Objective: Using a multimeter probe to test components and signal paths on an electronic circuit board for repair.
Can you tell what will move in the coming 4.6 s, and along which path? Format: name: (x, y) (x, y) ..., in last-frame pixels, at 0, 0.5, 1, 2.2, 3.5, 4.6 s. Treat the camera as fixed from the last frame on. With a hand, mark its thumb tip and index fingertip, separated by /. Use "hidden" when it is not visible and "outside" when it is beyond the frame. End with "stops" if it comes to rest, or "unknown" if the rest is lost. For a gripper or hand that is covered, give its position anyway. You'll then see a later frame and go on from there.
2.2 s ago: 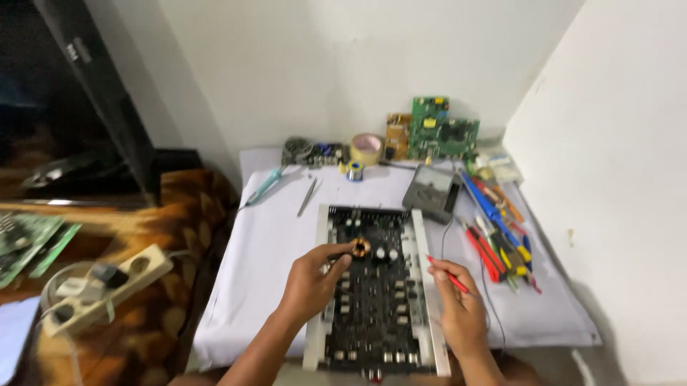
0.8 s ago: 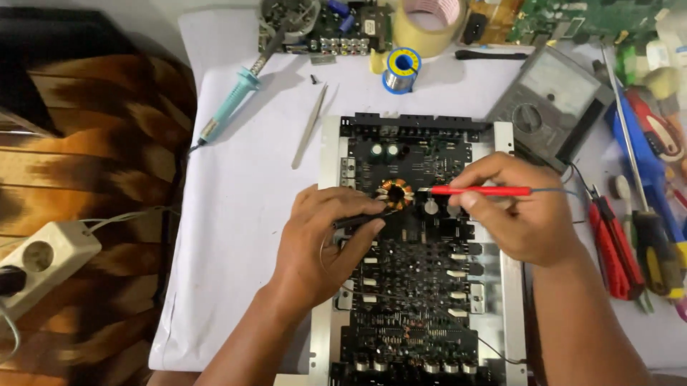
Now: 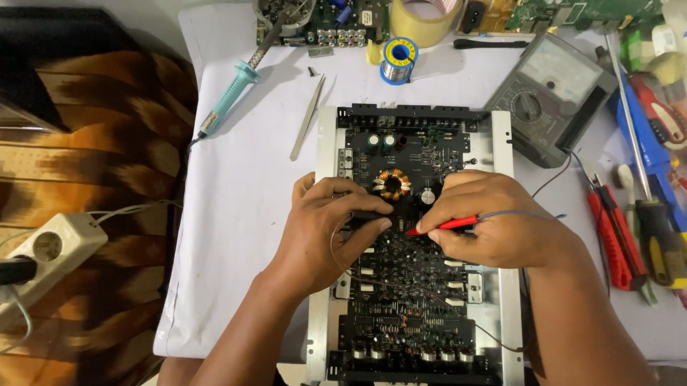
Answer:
red multimeter probe: (444, 225) (444, 225) (442, 224) (442, 211) (461, 205) (452, 218)
black multimeter probe: (361, 217) (362, 219) (360, 222) (362, 226) (361, 229) (384, 216)
left hand: (387, 225)/(387, 211) (382, 231)/(388, 211) (383, 232)/(390, 214) (389, 241)/(392, 227) (387, 236)/(388, 227) (398, 222)/(395, 212)
right hand: (430, 226)/(419, 233) (433, 229)/(421, 233) (433, 230)/(421, 231) (433, 215)/(420, 216) (446, 211)/(438, 211) (432, 224)/(435, 226)

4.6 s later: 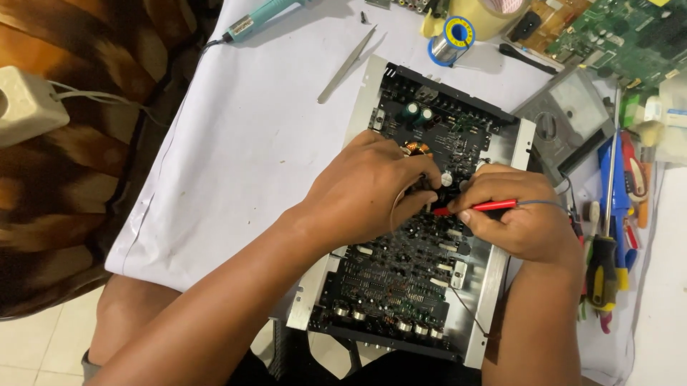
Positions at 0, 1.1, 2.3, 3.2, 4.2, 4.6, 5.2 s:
black multimeter probe: (416, 188) (416, 192) (414, 198) (416, 203) (406, 196) stops
left hand: (430, 197)/(429, 187) (432, 201)/(431, 194) (430, 212)/(436, 204) (433, 216)/(436, 211) (417, 209)/(423, 206) stops
right hand: (457, 209)/(457, 212) (461, 208)/(459, 215) (470, 197)/(460, 199) (464, 200)/(457, 196) (462, 216)/(454, 219) (457, 211)/(448, 216) (454, 212)/(450, 215)

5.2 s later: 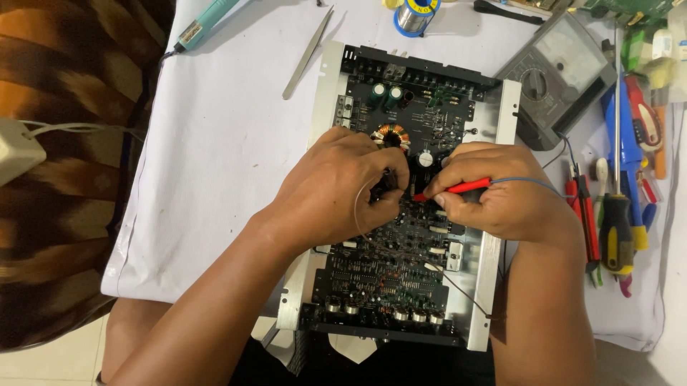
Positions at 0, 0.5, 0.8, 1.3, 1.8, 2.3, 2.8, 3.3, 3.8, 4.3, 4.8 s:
red multimeter probe: (453, 190) (452, 191) (453, 191) (454, 193) (451, 194) (452, 192) (452, 189) (451, 189) (456, 195) (438, 196) (439, 197)
black multimeter probe: (382, 184) (382, 184) (383, 184) (381, 183) (381, 186) (381, 186) (381, 183) (381, 183) (368, 183) (369, 193) (365, 194)
left hand: (391, 196)/(398, 192) (390, 197)/(396, 194) (390, 197)/(396, 193) (389, 196)/(395, 190) (390, 198)/(396, 192) (390, 198)/(396, 192) (391, 194)/(398, 190) (391, 194)/(396, 190) (383, 203)/(388, 189) (376, 203)/(385, 195) (378, 205)/(385, 201)
right hand: (436, 193)/(432, 196) (435, 193)/(432, 196) (437, 192)/(428, 198) (438, 193)/(431, 202) (436, 196)/(425, 202) (435, 195)/(430, 198) (433, 191)/(431, 195) (434, 192)/(430, 192) (432, 199)/(426, 195) (426, 196)/(417, 203) (421, 201)/(420, 206)

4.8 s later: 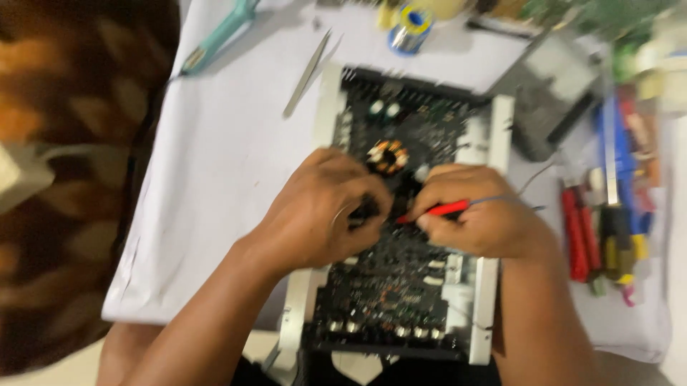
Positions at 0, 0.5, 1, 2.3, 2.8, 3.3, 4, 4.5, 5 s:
red multimeter probe: (436, 211) (434, 213) (436, 211) (435, 213) (433, 214) (432, 213) (443, 225) stops
black multimeter probe: (363, 210) (363, 213) (363, 209) (365, 212) (363, 210) (364, 212) (366, 236) (366, 236) (368, 231)
left hand: (376, 220)/(383, 217) (381, 220)/(386, 214) (372, 218)/(385, 212) (376, 216)/(385, 216) (369, 221)/(381, 215) (372, 225)/(384, 217) (391, 243)/(390, 238) (388, 244)/(390, 240) (386, 240)/(389, 236)
right hand: (418, 215)/(417, 221) (428, 217)/(417, 223) (423, 215)/(418, 220) (421, 216)/(423, 225) (421, 220)/(412, 219) (426, 217)/(411, 220) (436, 227)/(428, 242) (427, 229)/(425, 240) (427, 228)/(424, 239)

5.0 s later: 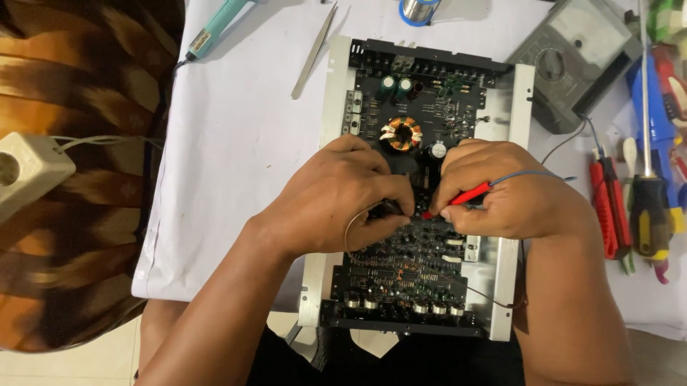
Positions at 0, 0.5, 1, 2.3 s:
red multimeter probe: (459, 199) (460, 200) (462, 197) (466, 163)
black multimeter probe: (383, 209) (383, 207) (382, 201) (376, 180)
left hand: (402, 218)/(405, 213) (403, 217)/(406, 212) (401, 215)/(406, 206) (386, 183)/(391, 181)
right hand: (444, 206)/(442, 217) (443, 208)/(443, 218) (450, 204)/(442, 214) (451, 169)/(441, 163)

